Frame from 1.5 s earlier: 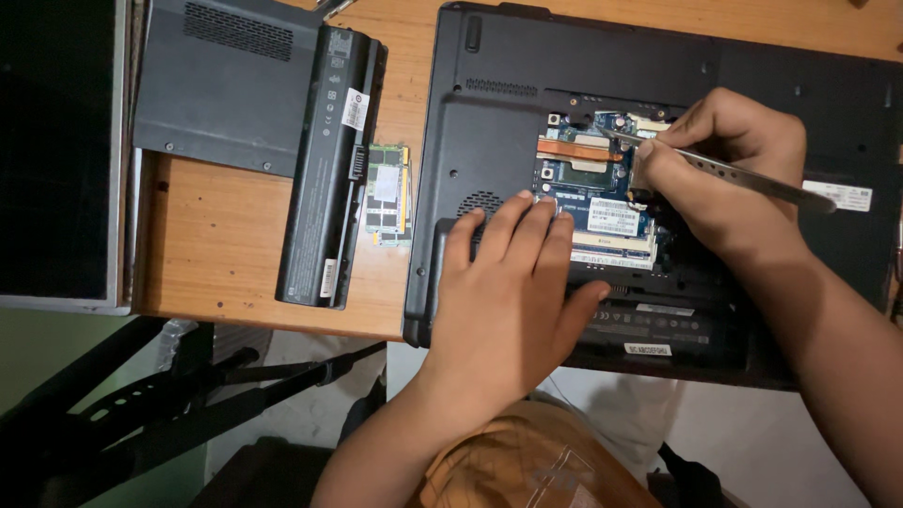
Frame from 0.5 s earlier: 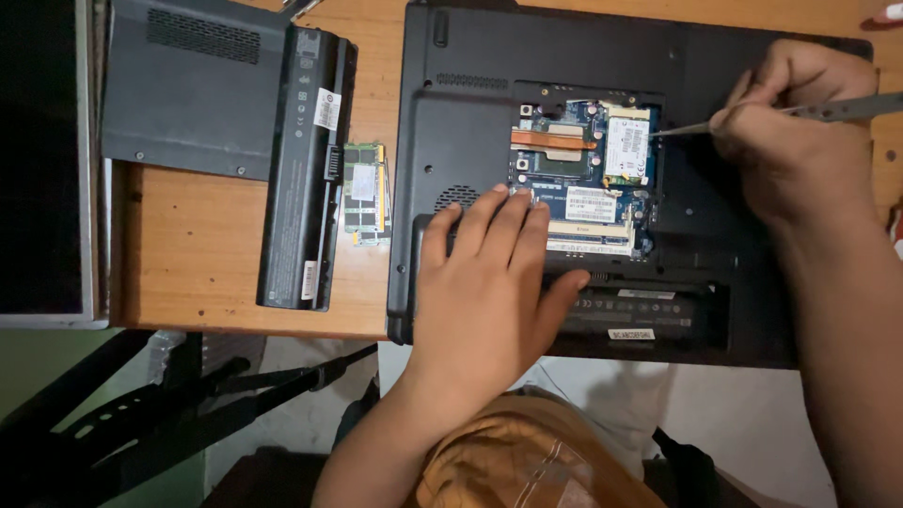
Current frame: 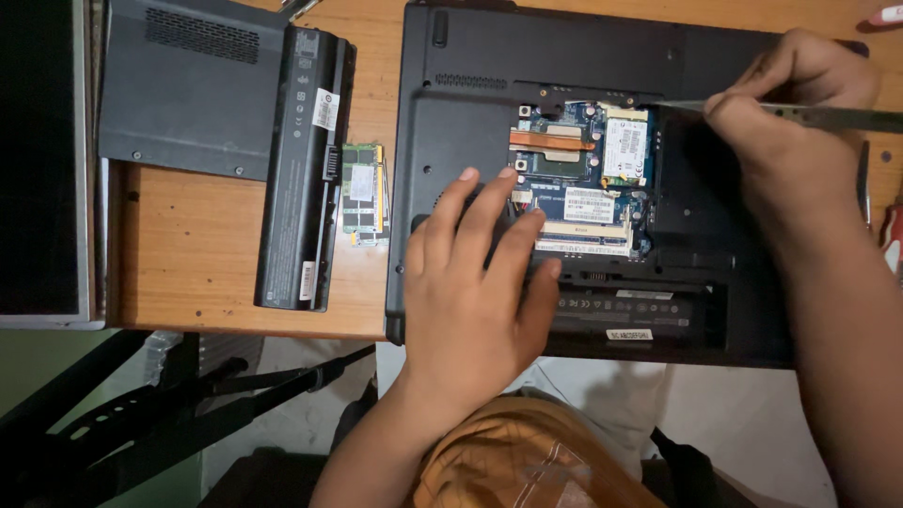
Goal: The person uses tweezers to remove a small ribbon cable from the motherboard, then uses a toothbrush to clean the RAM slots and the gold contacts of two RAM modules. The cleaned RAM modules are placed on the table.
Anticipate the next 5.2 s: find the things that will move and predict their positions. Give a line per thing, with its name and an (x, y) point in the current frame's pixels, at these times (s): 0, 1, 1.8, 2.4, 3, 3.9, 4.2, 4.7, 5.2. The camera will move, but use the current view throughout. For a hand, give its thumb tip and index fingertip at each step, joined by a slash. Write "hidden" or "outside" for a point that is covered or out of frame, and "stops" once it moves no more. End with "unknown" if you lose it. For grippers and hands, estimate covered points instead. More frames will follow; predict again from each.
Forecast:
metal tweezers: (790, 113) (787, 137) (725, 165) (659, 210) (669, 214) (665, 218) (662, 218) (677, 218) (709, 211)
left hand: (548, 268)/(536, 217) (550, 267)/(535, 217) (501, 273)/(500, 197) (484, 267)/(439, 188) (483, 270)/(455, 189) (482, 271)/(461, 184) (482, 272)/(465, 187) (483, 271)/(468, 189) (481, 270)/(473, 191)
right hand: (726, 103)/(758, 118) (717, 123)/(746, 142) (654, 168)/(680, 153) (612, 225)/(614, 201) (617, 225)/(623, 215) (615, 228)/(626, 220) (614, 229)/(620, 218) (614, 220)/(631, 215) (653, 223)/(671, 220)

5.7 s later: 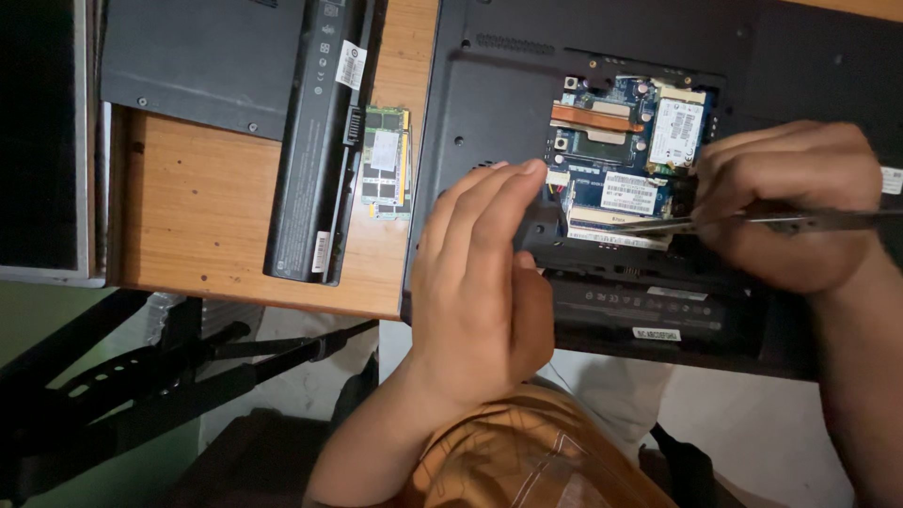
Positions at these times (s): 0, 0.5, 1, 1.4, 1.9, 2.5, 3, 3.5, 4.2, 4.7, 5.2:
metal tweezers: (762, 222) (762, 218) (738, 192) (713, 194) (838, 133) (776, 292) (752, 299) (741, 294) (752, 287) (771, 279) (771, 279)
left hand: (512, 260)/(526, 175) (518, 263)/(538, 189) (515, 266)/(545, 195) (525, 265)/(553, 202) (521, 266)/(553, 210) (531, 266)/(564, 205) (532, 270)/(569, 209) stops
right hand: (702, 221)/(722, 228) (681, 220)/(700, 219) (666, 192)/(688, 178) (655, 205)/(660, 184) (781, 148)/(801, 137) (737, 255)/(757, 254) (714, 261)/(729, 253) (701, 264)/(715, 253) (716, 248)/(735, 253) (731, 238)/(759, 253) (736, 254)/(768, 254)

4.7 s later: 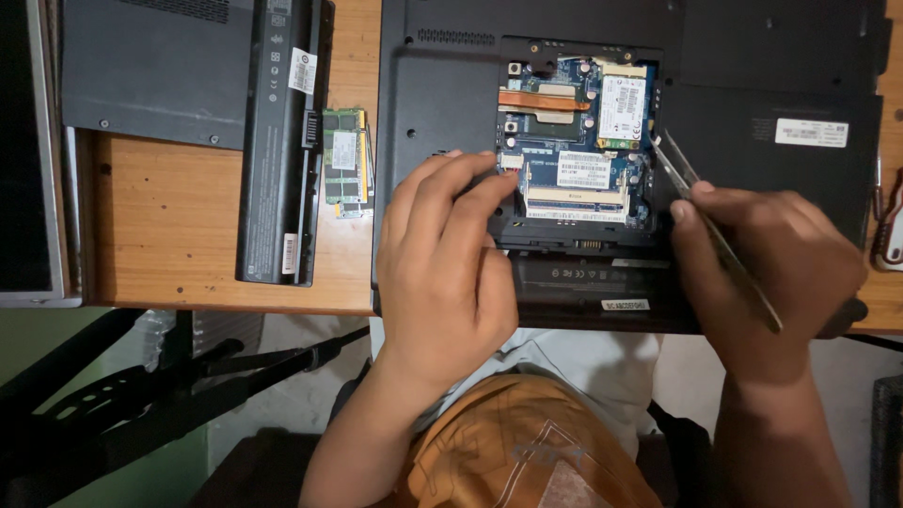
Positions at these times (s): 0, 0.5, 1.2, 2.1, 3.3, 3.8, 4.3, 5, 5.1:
metal tweezers: (717, 233) (722, 235) (700, 241) (786, 255) (802, 180) stops
pink and white toothbrush: hidden hidden hidden hidden hidden outside (886, 45) (844, 131) (833, 156)
right hand: (676, 197)/(702, 208) (687, 214)/(716, 211) (665, 209)/(691, 221) (740, 235)/(772, 222) (793, 239)/(845, 207) (791, 250)/(848, 216) (818, 300)/(864, 256) (831, 340)/(849, 274) (828, 339)/(842, 273)

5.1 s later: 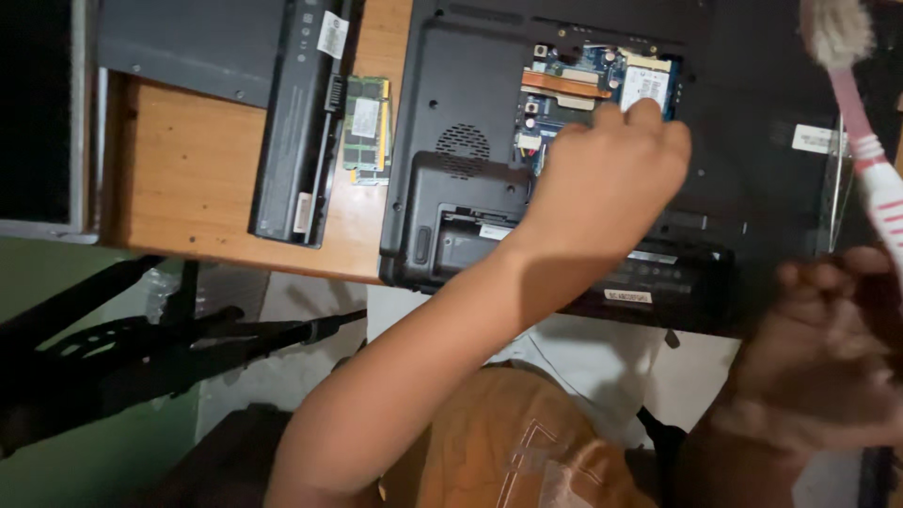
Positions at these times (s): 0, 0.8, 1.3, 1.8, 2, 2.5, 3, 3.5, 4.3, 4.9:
pink and white toothbrush: (869, 155) (880, 263) (758, 253) (771, 293) (782, 306) (768, 370) (729, 397) (730, 389) (729, 385) (756, 405)
left hand: (640, 163)/(644, 152) (698, 155)/(672, 148) (629, 181)/(635, 166) (649, 262)/(689, 232) (633, 266)/(686, 244) (651, 265)/(667, 252) (637, 258)/(670, 244) (624, 264)/(674, 239) (625, 260)/(678, 222) (637, 207)/(614, 183)
right hand: (845, 342)/(866, 277) (799, 320)/(849, 313) (740, 315)/(766, 293) (746, 338)/(751, 328) (757, 363)/(756, 337) (752, 412)/(765, 405) (732, 463)/(736, 456) (730, 448)/(729, 434) (723, 432)/(724, 418) (752, 448)/(760, 454)

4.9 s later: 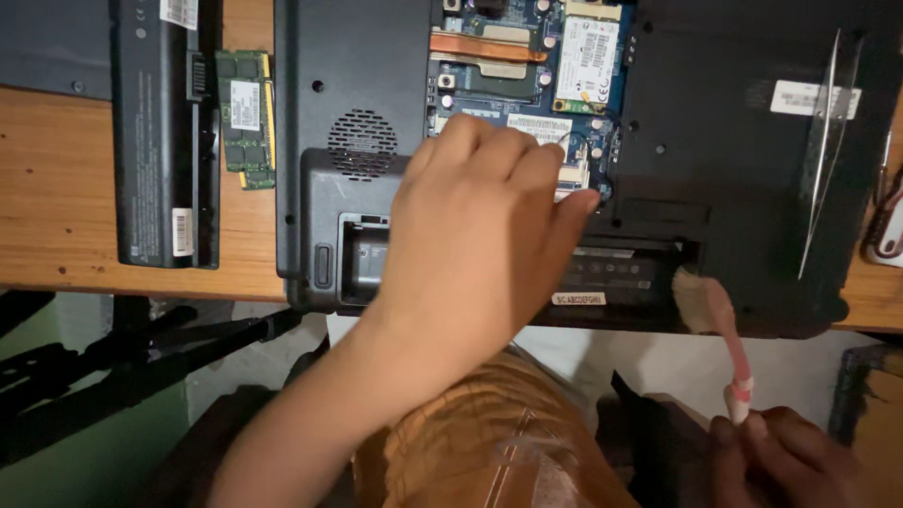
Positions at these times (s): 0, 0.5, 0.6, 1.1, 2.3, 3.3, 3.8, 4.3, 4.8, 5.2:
pink and white toothbrush: (741, 384) (782, 386) (783, 386) (798, 385) (732, 367) (778, 381) (795, 382) (789, 389) (770, 354) (686, 323)
green RAM module with white label: (246, 111) (246, 111) (246, 111) (246, 111) (246, 111) (246, 111) (246, 111) (231, 97) (517, 184) (574, 159)
left hand: (590, 202)/(562, 170) (550, 101)/(568, 69) (550, 104)/(590, 63) (556, 139)/(597, 102) (645, 242)/(675, 232) (254, 62)/(312, 63) (224, 155)/(183, 65) (224, 110)/(206, 9) (459, 185)/(468, 158) (522, 211)/(543, 127)
right hand: (733, 430)/(742, 435) (747, 408)/(758, 402) (749, 407)/(762, 401) (760, 414)/(777, 412) (718, 425)/(739, 406) (746, 417)/(772, 418) (740, 398)/(761, 396) (756, 398)/(768, 391) (748, 420)/(742, 410) (664, 383)/(688, 364)

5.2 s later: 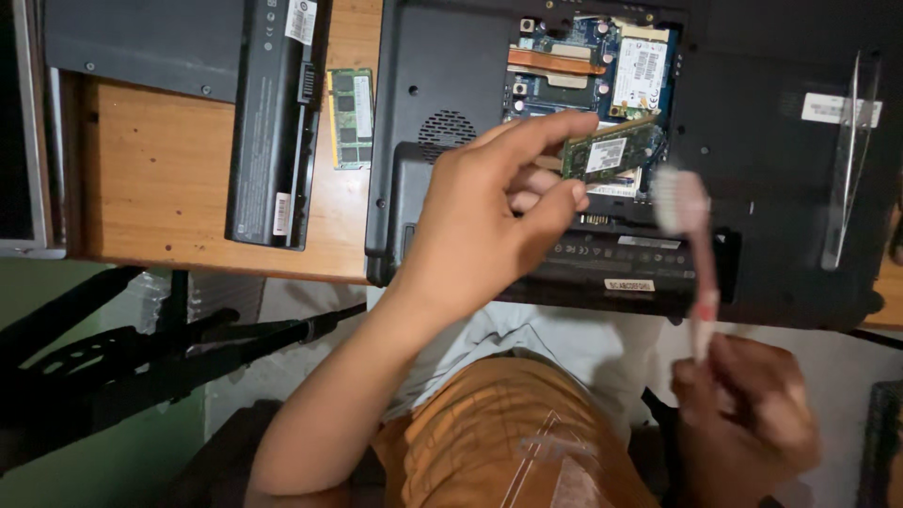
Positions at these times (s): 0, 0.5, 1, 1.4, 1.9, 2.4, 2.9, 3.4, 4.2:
pink and white toothbrush: (703, 308) (670, 304) (646, 276) (679, 269) (677, 281) (612, 296) (703, 271) (671, 283) (813, 334)
green RAM module with white label: (611, 151) (612, 146) (600, 144) (594, 145) (589, 134) (599, 133) (601, 147) (605, 154) (611, 137)
left hand: (569, 192)/(588, 125) (551, 180)/(575, 119) (547, 174)/(560, 127) (544, 175)/(558, 118) (540, 152)/(545, 116) (537, 141)/(537, 141) (542, 150)/(548, 132) (552, 157)/(564, 137) (569, 188)/(575, 153)
right hand: (687, 362)/(707, 344) (644, 347)/(669, 337) (646, 332)/(665, 321) (650, 326)/(666, 322) (645, 335)/(666, 324) (627, 346)/(644, 337) (667, 329)/(693, 320) (642, 330)/(658, 326) (856, 407)/(855, 384)

